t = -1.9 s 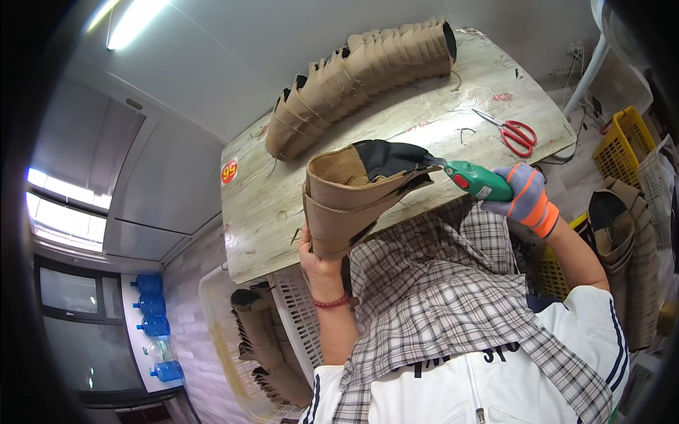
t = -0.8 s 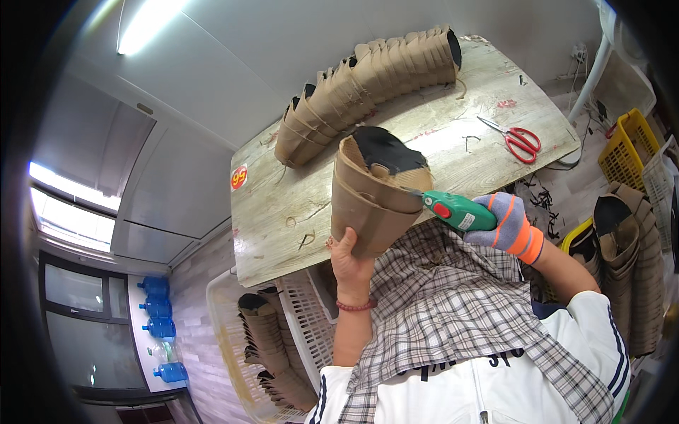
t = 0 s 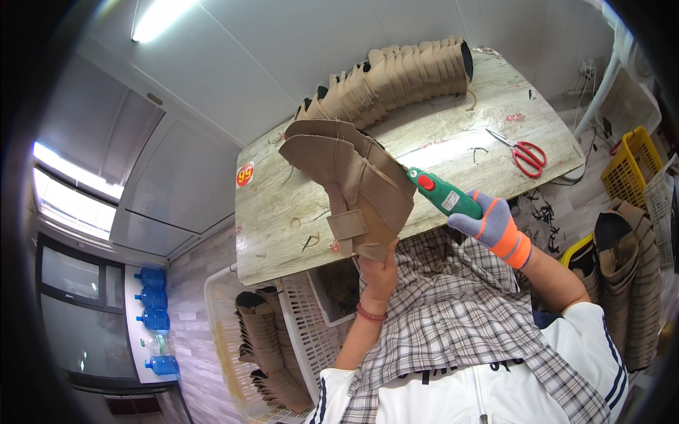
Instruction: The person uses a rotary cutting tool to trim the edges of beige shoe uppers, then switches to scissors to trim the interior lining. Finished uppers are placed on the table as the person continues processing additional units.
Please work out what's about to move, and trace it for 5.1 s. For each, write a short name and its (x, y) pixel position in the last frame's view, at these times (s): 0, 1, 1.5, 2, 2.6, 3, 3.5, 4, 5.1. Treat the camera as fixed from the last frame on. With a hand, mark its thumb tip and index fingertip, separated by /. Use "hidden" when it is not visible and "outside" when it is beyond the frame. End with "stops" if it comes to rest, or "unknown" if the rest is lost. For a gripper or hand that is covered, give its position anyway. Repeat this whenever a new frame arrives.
green electric cutter: (445, 196) (457, 183) (442, 201) (443, 182) (467, 171) (463, 203) (455, 217) (464, 204) (470, 197)
beige shoe upper: (355, 191) (266, 212) (353, 180) (366, 166) (363, 192) (358, 209) (370, 205) (308, 187) (258, 172)
beige shoe upper: (366, 154) (295, 227) (280, 218) (280, 218) (280, 218) (280, 218) (280, 218) (280, 218) hidden
left hand: (394, 241)/(394, 235) (283, 238)/(276, 246) (346, 205)/(338, 187) (395, 209)/(391, 202) (330, 203)/(339, 186) (312, 218)/(318, 205) (327, 207)/(335, 197) (337, 229)/(330, 235) (329, 165)/(323, 188)
right hand: (447, 222)/(459, 209) (461, 200)/(473, 200) (447, 227)/(457, 211) (448, 206)/(459, 205) (470, 194)/(483, 183) (469, 229)/(477, 202) (462, 241)/(467, 215) (468, 233)/(474, 205) (474, 219)/(483, 205)

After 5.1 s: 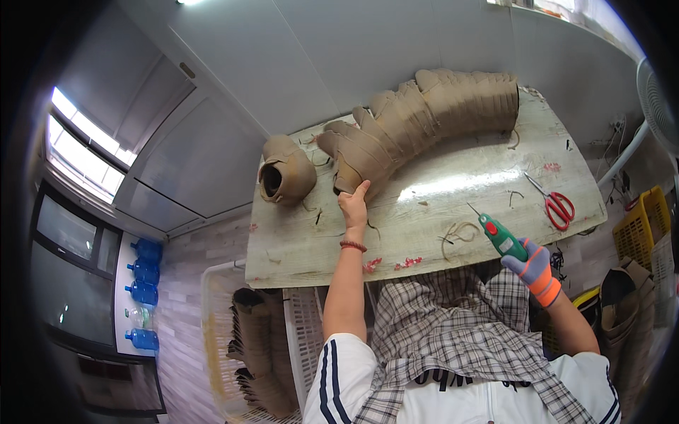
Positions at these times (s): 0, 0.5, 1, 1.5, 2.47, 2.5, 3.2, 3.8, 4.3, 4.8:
green electric cutter: (502, 238) (467, 240) (488, 233) (497, 210) (495, 250) (495, 250) (481, 258) (497, 253) (490, 232) (500, 242)
beige shoe upper: (358, 157) (357, 225) (399, 206) (404, 204) (379, 238) (380, 237) (385, 248) (267, 166) (280, 166) (379, 210)
beige shoe upper: hidden (370, 187) (418, 176) (428, 162) (396, 209) (397, 209) (402, 218) (293, 182) (297, 173) (304, 161)
left hand: (367, 180)/(357, 202) (337, 257)/(326, 232) (410, 252)/(400, 235) (421, 264)/(420, 251) (333, 241)/(348, 225) (333, 241)/(348, 226) (341, 246)/(356, 233) (275, 183)/(261, 187) (234, 168)/(242, 154) (331, 207)/(345, 192)
right hand: (503, 261)/(511, 248) (471, 270)/(478, 246) (489, 263)/(497, 247) (505, 233)/(504, 240) (497, 276)/(508, 251) (496, 276)/(507, 251) (484, 288)/(490, 258) (497, 282)/(505, 253) (491, 261)/(502, 232) (499, 269)/(513, 245)

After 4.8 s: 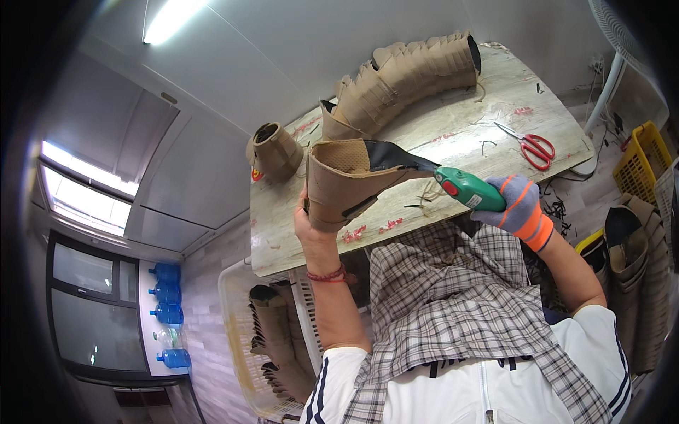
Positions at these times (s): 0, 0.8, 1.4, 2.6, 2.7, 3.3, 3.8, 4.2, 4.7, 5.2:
green electric cutter: (469, 190) (458, 203) (494, 189) (449, 212) (453, 206) (461, 175) (486, 158) (474, 196) (476, 211) (493, 199)
beige shoe upper: (350, 182) (327, 168) (269, 135) stops
beige shoe upper: hidden hidden (344, 136) (349, 173) (361, 168) (387, 163) (375, 191) (356, 198) (298, 201) (207, 106)
left hand: (305, 187)/(313, 171) (338, 192)/(330, 180) (270, 136)/(247, 123) (347, 204)/(338, 186) (366, 202)/(354, 182) (421, 214)/(411, 200) (326, 211)/(344, 191) (306, 209)/(316, 193) (317, 224)/(311, 218) (221, 118)/(210, 121)
right hand: (474, 217)/(484, 191) (462, 237)/(468, 203) (495, 214)/(501, 197) (453, 240)/(460, 214) (458, 237)/(464, 212) (469, 201)/(475, 200) (488, 185)/(499, 172) (480, 223)/(489, 194) (479, 241)/(486, 211) (492, 224)/(503, 200)

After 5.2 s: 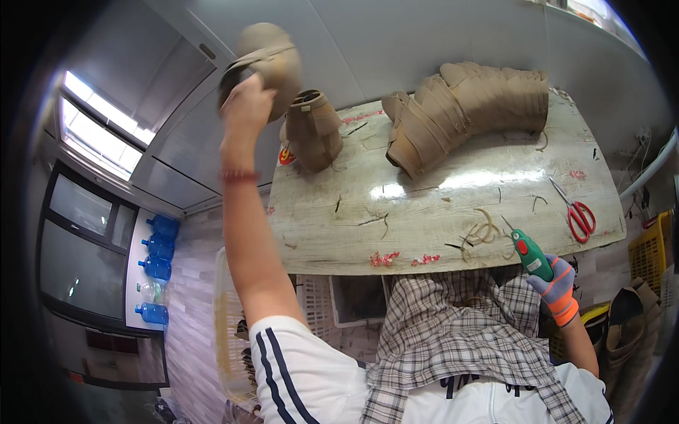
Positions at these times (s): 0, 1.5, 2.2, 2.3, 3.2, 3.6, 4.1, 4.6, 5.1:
green electric cutter: (532, 257) (503, 243) (513, 229) (514, 225) (517, 227) (535, 215) (522, 247) (523, 249) (512, 250)
beige shoe upper: (262, 72) (315, 111) stops
beige shoe upper: (414, 148) (421, 212) (435, 195) (440, 195) (439, 200) (453, 220) (420, 226) (426, 219) (442, 223)
left hand: (274, 90)/(258, 90) (386, 228)/(388, 203) (451, 254)/(447, 238) (454, 257)/(451, 244) (459, 262)/(456, 251) (428, 244)/(423, 217) (366, 212)/(387, 200) (375, 210)/(392, 197) (394, 212)/(415, 198)
right hand: (526, 280)/(539, 259) (501, 274)/(514, 245) (510, 259)/(519, 246) (514, 254)/(519, 242) (515, 253)/(521, 256) (532, 239)/(540, 235) (519, 273)/(535, 250) (520, 275)/(534, 253) (507, 278)/(521, 252)

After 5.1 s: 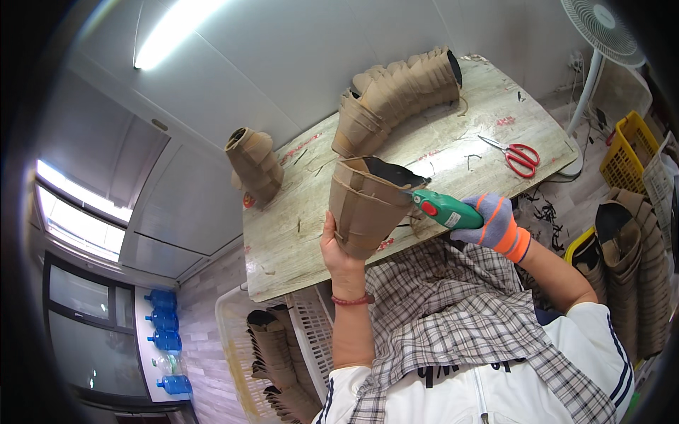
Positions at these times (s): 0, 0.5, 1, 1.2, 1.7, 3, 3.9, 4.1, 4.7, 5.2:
green electric cutter: (447, 211) (460, 190) (464, 199) (464, 193) (432, 193) (460, 168) (450, 216) (441, 222) (474, 201) (480, 191)
beige shoe upper: (367, 209) (290, 184) (231, 132) (210, 114) (332, 184) (358, 189) (353, 208) (352, 209) (221, 124) (244, 138)
left hand: (327, 215)/(342, 197) (298, 218)/(290, 208) (234, 133)/(225, 132) (214, 124)/(207, 130) (298, 198)/(300, 180) (333, 213)/(334, 196) (305, 213)/(316, 195) (310, 212)/(322, 195) (220, 117)/(211, 111) (307, 158)/(306, 162)
right hand: (451, 237)/(459, 210) (462, 215)/(469, 197) (466, 221)/(473, 205) (469, 215)/(476, 200) (439, 222)/(448, 199) (464, 191)/(473, 185) (459, 242)/(464, 213) (452, 249)/(454, 220) (478, 229)/(485, 202) (484, 215)/(489, 197)

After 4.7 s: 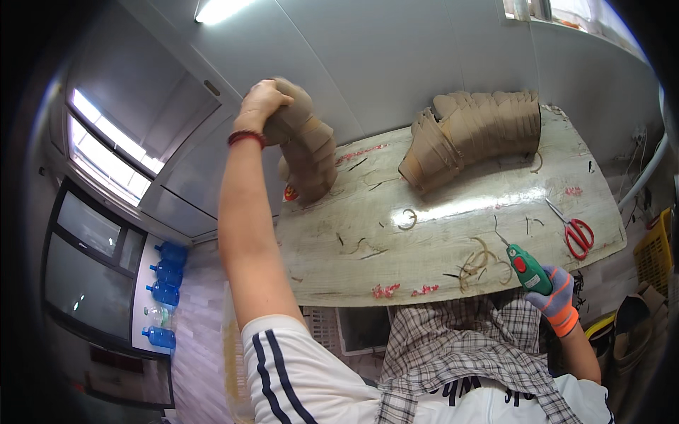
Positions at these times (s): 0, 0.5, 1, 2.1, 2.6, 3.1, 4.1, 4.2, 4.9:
green electric cutter: (528, 269) (534, 259) (533, 253) (514, 247) (535, 226) (527, 272) (514, 262) (512, 260) (505, 253)
beige shoe upper: (286, 109) (308, 130) stops
beige shoe upper: (422, 164) (422, 164) (411, 155) (437, 217) (459, 241) (414, 251) (366, 203) (360, 202) (432, 215)
beige shoe upper: hidden hidden hidden (455, 169) (445, 196) (434, 222) (408, 220) stops
left hand: (288, 101)/(279, 91) (369, 169)/(367, 172) (415, 193)/(410, 179) (450, 281)/(447, 274) (441, 286)/(436, 265) (363, 249)/(380, 237) (374, 230)/(364, 224) (367, 231)/(360, 221) (423, 258)/(419, 239)
right hand: (523, 298)/(537, 273) (531, 284)/(540, 266) (527, 276)/(538, 263) (512, 271)/(518, 272) (534, 248)/(537, 246) (525, 297)/(540, 274) (510, 288)/(520, 269) (509, 288)/(519, 269) (502, 280)/(512, 268)

